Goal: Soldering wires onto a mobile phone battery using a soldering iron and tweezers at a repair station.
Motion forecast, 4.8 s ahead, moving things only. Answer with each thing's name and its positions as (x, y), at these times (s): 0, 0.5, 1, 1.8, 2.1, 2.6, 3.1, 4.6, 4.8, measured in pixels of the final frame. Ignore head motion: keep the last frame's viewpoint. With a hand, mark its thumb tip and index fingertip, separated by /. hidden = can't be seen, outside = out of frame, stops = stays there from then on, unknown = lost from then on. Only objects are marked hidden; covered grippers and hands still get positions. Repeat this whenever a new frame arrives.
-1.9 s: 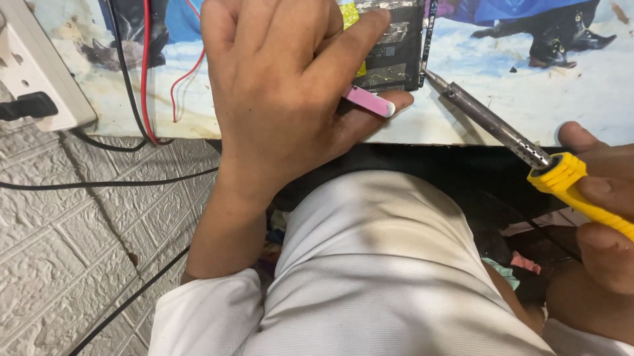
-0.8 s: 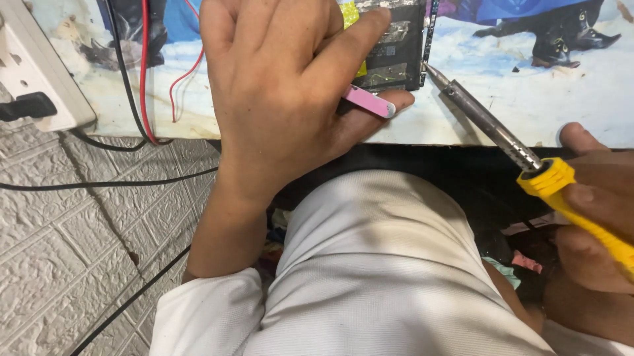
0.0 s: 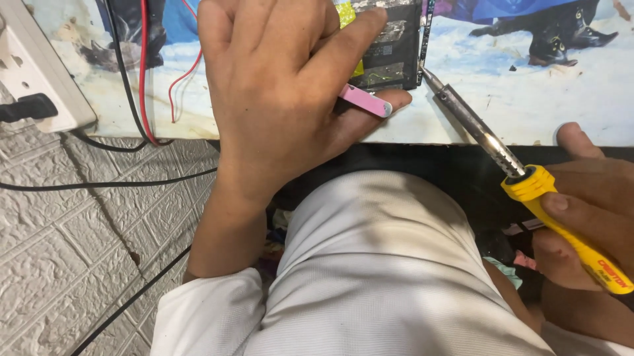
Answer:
yellow-handled soldering iron: (523, 179) (512, 180) stops
right hand: (540, 228)/(552, 211) (521, 226)/(552, 224) (521, 218)/(542, 240) (527, 205)/(538, 239) (525, 214)/(538, 226) (522, 216)/(543, 229) (524, 210)/(541, 228) (530, 201)/(546, 238) (528, 208)/(542, 228)

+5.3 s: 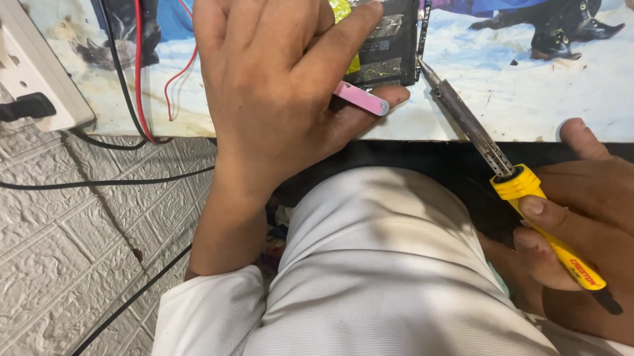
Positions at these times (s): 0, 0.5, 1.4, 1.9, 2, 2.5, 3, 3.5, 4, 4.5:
pink tweezers: (341, 89) (345, 87) (244, 69) (248, 101) (293, 101) (384, 72) (419, 70) (447, 69) (384, 103) (384, 99)
black phone battery with yellow label: (368, 40) (371, 36) (356, 28) stops
left hand: (406, 91)/(370, 9) (400, 85)/outside (293, 85)/(310, 15) (302, 100)/(320, 70) (344, 98)/(362, 76) (420, 69)/(434, 60) (431, 69)/(435, 72) (405, 80)/(446, 70) (398, 78)/(425, 93) (414, 81)/(432, 78)
right hand: (533, 202)/(549, 242) (529, 203)/(546, 243) (531, 234)/(524, 203) (531, 235)/(520, 205) (529, 232)/(518, 203) (528, 235)/(521, 203) (528, 235)/(521, 201) (527, 234)/(520, 201) (525, 232)/(520, 200) (519, 238)/(514, 205)

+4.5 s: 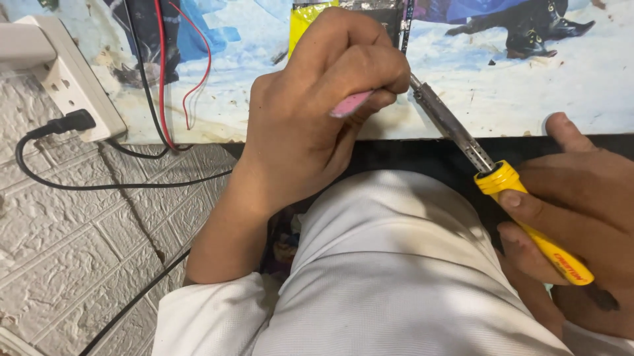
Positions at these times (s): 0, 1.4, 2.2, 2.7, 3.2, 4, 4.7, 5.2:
yellow-handled soldering iron: (492, 174) (525, 167) (511, 179) (530, 180) (533, 181) (537, 183) (545, 179) (548, 181)
pink tweezers: (361, 98) (357, 73) (345, 74) (335, 74) (374, 74) (362, 87) (346, 82) (350, 80)
left hand: (382, 80)/(403, 78) (372, 73)/(384, 70) (354, 78)/(380, 76) (348, 74)/(378, 74) (387, 81)/(407, 58) (384, 87)/(393, 72) (361, 81)/(364, 77) (347, 83)/(380, 71)
right hand: (515, 231)/(505, 198) (570, 215)/(563, 178) (536, 257)/(530, 202) (506, 267)/(547, 233) unknown

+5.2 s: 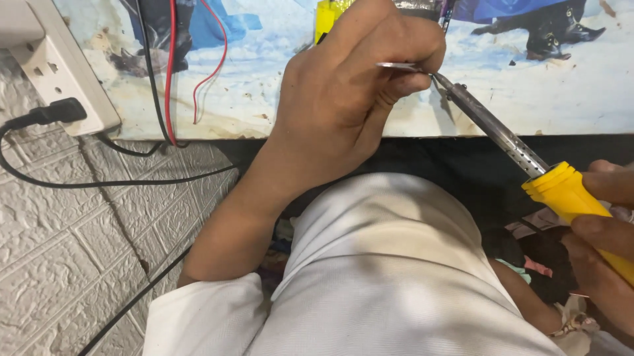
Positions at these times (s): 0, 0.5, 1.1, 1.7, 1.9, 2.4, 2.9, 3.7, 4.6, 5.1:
yellow-handled soldering iron: (546, 178) (532, 186) (532, 188) (533, 183) (533, 183) (506, 190) (495, 195) (483, 195) (477, 195) (475, 194)
pink tweezers: (406, 66) (406, 67) (413, 58) (423, 77) (415, 73) (416, 72) (423, 73) (416, 76) stops
left hand: (416, 66)/(430, 59) (419, 62)/(428, 63) (426, 56)/(429, 65) (422, 74)/(437, 83) (428, 72)/(438, 81) (426, 74)/(414, 94) (428, 78)/(423, 89) (422, 74)/(419, 92) stops
right hand: (578, 237)/(573, 218) (568, 277)/(559, 234) (549, 224)/(528, 212) (549, 222)/(537, 221) (550, 223)/(544, 213) (512, 269)/(523, 234) (502, 265)/(492, 244) (478, 258)/(473, 253) (468, 256)/(464, 251) (466, 255)/(462, 241)

